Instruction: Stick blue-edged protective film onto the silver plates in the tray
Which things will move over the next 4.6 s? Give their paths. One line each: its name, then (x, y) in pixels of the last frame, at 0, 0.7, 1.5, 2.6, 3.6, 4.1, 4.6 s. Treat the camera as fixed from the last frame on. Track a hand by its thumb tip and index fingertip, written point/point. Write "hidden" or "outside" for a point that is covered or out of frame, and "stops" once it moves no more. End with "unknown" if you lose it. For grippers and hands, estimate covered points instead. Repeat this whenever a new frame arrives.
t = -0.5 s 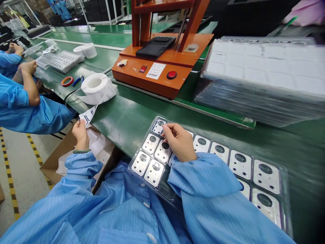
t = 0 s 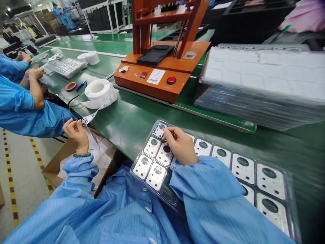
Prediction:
blue-edged protective film: (84, 123) (104, 120) (149, 127) (177, 141) stops
left hand: (80, 121)/(78, 122) (99, 117)/(98, 116) (149, 127)/(149, 123) (172, 139)/(168, 141) (171, 142)/(167, 143) stops
right hand: (164, 129)/(163, 133) (165, 130)/(163, 131) (172, 134)/(171, 138) (181, 145)/(180, 151) (180, 146)/(180, 153) stops

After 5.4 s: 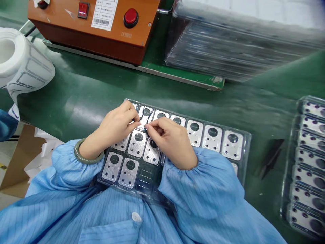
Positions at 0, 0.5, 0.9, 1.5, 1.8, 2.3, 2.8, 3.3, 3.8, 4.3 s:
silver plate with round holes: (146, 117) (146, 117) (147, 115) (166, 104) (157, 108) (153, 112) (147, 116) (143, 120) (139, 123) (138, 126)
blue-edged protective film: (146, 117) (145, 117) (147, 115) (164, 108) (156, 111) (153, 114) (147, 118) (142, 121) (139, 125) (138, 128)
left hand: (138, 122)/(135, 121) (137, 122)/(135, 121) (138, 121)/(137, 120) (140, 123)/(145, 92) (147, 120)/(147, 110) (146, 120)/(141, 118) (141, 119)/(140, 117) (138, 117)/(141, 113) (132, 115)/(137, 119) (132, 114)/(135, 120)
right hand: (148, 125)/(149, 130) (146, 128)/(149, 129) (149, 123)/(150, 125) (163, 123)/(166, 125) (156, 126)/(158, 128) (154, 129)/(155, 131) (150, 132)/(152, 134) (146, 134)/(147, 136) (143, 137)/(144, 137) (146, 137)/(145, 139)

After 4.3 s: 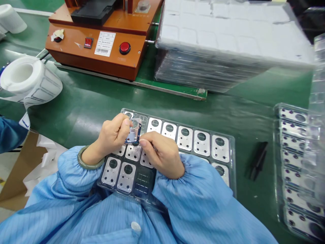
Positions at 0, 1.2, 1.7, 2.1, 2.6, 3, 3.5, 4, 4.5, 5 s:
silver plate with round holes: (133, 131) (133, 130) (137, 143) (137, 149) (134, 133) (130, 137) (137, 127) (137, 124) (137, 122) (138, 124)
blue-edged protective film: (133, 133) (133, 130) (136, 143) (137, 149) (134, 134) (130, 138) (137, 127) (137, 125) (137, 123) (138, 125)
left hand: (128, 121)/(130, 126) (128, 119)/(130, 127) (136, 129)/(134, 139) (139, 134)/(134, 143) (132, 120)/(136, 124) (131, 127)/(131, 130) (132, 119)/(132, 123) (134, 118)/(132, 121) (133, 117)/(130, 120) (136, 122)/(133, 123)
right hand: (141, 141)/(140, 143) (137, 140)/(139, 148) (145, 132)/(146, 144) (141, 135)/(143, 145) (134, 141)/(141, 148) (132, 144)/(140, 151) (137, 136)/(142, 144) (139, 140)/(144, 143) (140, 137)/(143, 141) (150, 124)/(149, 131)

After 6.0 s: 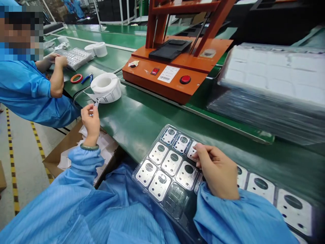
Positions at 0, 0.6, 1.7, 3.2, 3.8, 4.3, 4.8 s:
blue-edged protective film: hidden (101, 98) (96, 95) (197, 146) (206, 153) (202, 154) (201, 154)
right hand: (195, 144)/(193, 150) (195, 144)/(192, 151) (192, 145)/(189, 152) (200, 152)/(198, 155) (210, 155)/(209, 161) (205, 157)/(205, 165) (205, 157)/(205, 164)

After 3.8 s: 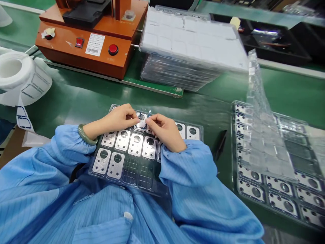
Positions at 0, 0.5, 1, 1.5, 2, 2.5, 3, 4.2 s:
left hand: (139, 121)/(135, 123) (139, 124)/(135, 126) (139, 124)/(135, 126) (139, 124)/(135, 126) (139, 124)/(135, 126) (139, 124)/(135, 126) (137, 126)/(135, 126) (137, 128)/(136, 126)
right hand: (146, 119)/(147, 125) (144, 122)/(146, 128) (144, 122)/(146, 128) (144, 123)/(146, 128) (144, 122)/(146, 127) (144, 123)/(146, 128) (144, 123)/(146, 128) (145, 130)/(145, 130)

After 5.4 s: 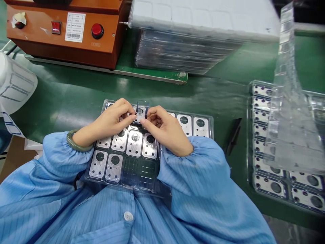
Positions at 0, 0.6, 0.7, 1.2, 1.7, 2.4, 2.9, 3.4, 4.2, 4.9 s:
silver plate with round holes: (141, 115) (153, 100) (152, 101) (147, 104) (145, 107) (140, 112) (137, 115) (134, 117) (131, 116) (129, 116)
blue-edged protective film: (141, 113) (152, 105) (152, 104) (147, 106) (145, 109) (140, 113) (137, 116) (134, 118) (131, 117) (129, 116)
left hand: (134, 118)/(133, 117) (131, 110)/(135, 100) (134, 112)/(137, 101) (141, 119)/(141, 114) (139, 116)/(139, 114) (134, 112)/(135, 112) (129, 108)/(134, 110) (127, 109)/(133, 112) (126, 105)/(130, 109) (126, 102)/(130, 108)
right hand: (141, 121)/(146, 119) (150, 114)/(154, 112) (149, 115)/(153, 112) (145, 118)/(149, 114) (144, 120)/(147, 117) (140, 123)/(143, 121) (138, 125)/(141, 123) (136, 128)/(138, 127) (142, 128)/(138, 123) (138, 124)/(137, 124)

